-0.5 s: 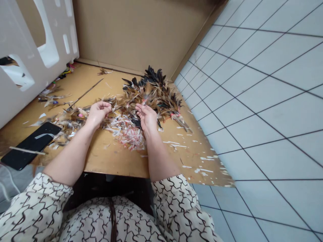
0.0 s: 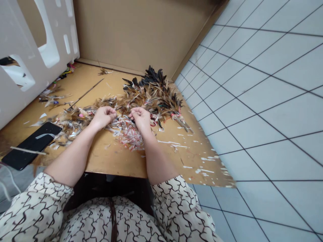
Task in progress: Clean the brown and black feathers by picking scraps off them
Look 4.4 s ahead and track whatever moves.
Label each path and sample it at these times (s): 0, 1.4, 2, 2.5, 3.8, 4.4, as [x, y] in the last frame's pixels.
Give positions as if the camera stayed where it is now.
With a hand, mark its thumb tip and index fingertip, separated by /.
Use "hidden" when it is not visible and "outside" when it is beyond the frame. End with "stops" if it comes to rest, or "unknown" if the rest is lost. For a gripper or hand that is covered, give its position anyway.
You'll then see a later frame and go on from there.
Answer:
clump of brown feathers and scraps: [77, 118] [82, 121] [96, 120] [116, 113] hidden hidden
left hand: [117, 115]/[116, 115] [86, 127]/[80, 114] [88, 125]/[91, 125] [113, 116]/[116, 114] [100, 103]/[103, 101] [101, 99]/[101, 101]
right hand: [130, 110]/[130, 111] [119, 122]/[117, 124] [120, 123]/[117, 125] [120, 122]/[119, 123] [117, 118]/[114, 117] [114, 114]/[113, 116]

